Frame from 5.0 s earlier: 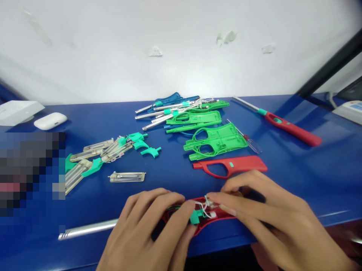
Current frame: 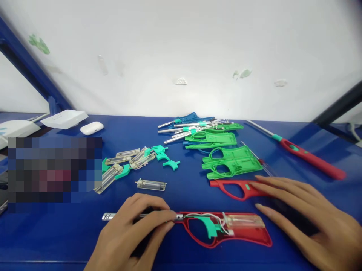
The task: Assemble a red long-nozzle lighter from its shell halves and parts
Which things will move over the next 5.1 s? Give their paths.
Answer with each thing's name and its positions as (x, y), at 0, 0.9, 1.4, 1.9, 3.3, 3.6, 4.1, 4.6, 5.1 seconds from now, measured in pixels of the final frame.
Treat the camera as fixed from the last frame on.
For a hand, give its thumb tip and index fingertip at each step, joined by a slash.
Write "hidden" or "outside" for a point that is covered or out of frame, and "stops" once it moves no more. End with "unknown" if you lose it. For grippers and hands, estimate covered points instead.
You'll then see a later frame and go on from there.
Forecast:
red shell cover half with green button: (248, 187) (236, 209) (229, 223) (223, 225) (225, 227) (225, 226) (223, 223) (224, 226) (222, 227)
left hand: (165, 218)/(176, 218) (164, 223)/(178, 210) (158, 225)/(177, 206) (166, 221)/(179, 206) (167, 217)/(181, 214) (166, 215)/(181, 211) (188, 217)/(188, 203) (173, 219)/(186, 222) (180, 222)/(194, 212)

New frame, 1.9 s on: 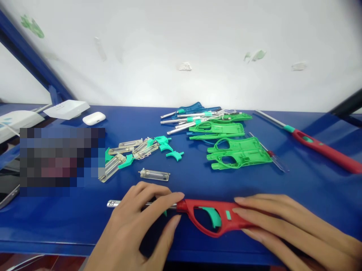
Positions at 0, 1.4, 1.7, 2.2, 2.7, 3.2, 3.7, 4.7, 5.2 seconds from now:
red shell cover half with green button: (227, 215) (230, 218) (230, 216) (228, 214) (229, 216) (227, 217) (229, 222) (232, 209) (233, 211)
left hand: (170, 210)/(183, 196) (170, 206)/(185, 204) (170, 205)/(185, 201) (191, 206)/(192, 193) (176, 208)/(190, 211) (183, 212)/(197, 202) (183, 214)/(201, 214) (176, 207)/(198, 200) (182, 206)/(198, 189)
right hand: (258, 233)/(238, 218) (245, 230)/(242, 211) (247, 227)/(240, 207) (254, 229)/(235, 207) (255, 226)/(234, 208) (254, 230)/(234, 210) (248, 233)/(237, 211) (253, 211)/(253, 191) (249, 221)/(242, 203)

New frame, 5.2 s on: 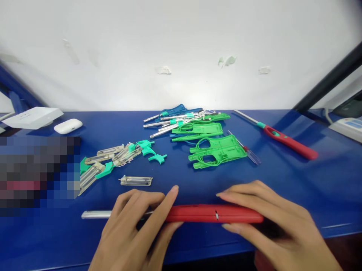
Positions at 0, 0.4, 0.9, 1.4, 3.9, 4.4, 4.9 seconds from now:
red lighter body with long metal nozzle: (195, 215) (198, 219) (202, 221) (205, 217) (223, 196) (210, 210) (182, 239)
red shell cover half with green button: (210, 209) (209, 212) (212, 214) (215, 211) (239, 201) (223, 217) (192, 249)
left hand: (164, 211)/(177, 192) (181, 217)/(191, 209) (180, 215)/(193, 214) (184, 216)/(191, 200) unknown
right hand: (224, 216)/(219, 200) (226, 225)/(219, 210) (230, 223)/(222, 215) (240, 217)/(229, 209) (246, 195)/(236, 192) unknown

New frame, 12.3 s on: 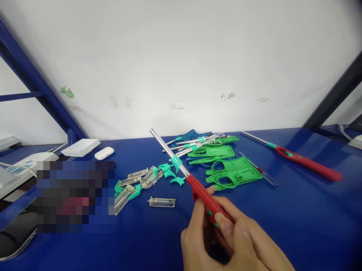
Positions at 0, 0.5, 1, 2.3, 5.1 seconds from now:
red shell cover half with green button: hidden hidden (243, 236) (247, 227) (249, 226)

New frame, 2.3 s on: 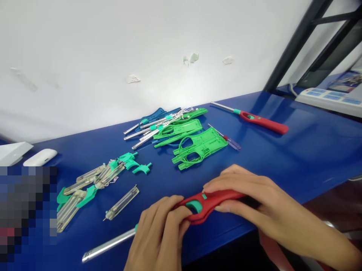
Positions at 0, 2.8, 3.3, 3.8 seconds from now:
red shell cover half with green button: (208, 200) (211, 198) (208, 197) (202, 183)
right hand: (214, 205)/(204, 195) (245, 201)/(220, 171) (242, 191)/(223, 175) (240, 189)/(228, 173)

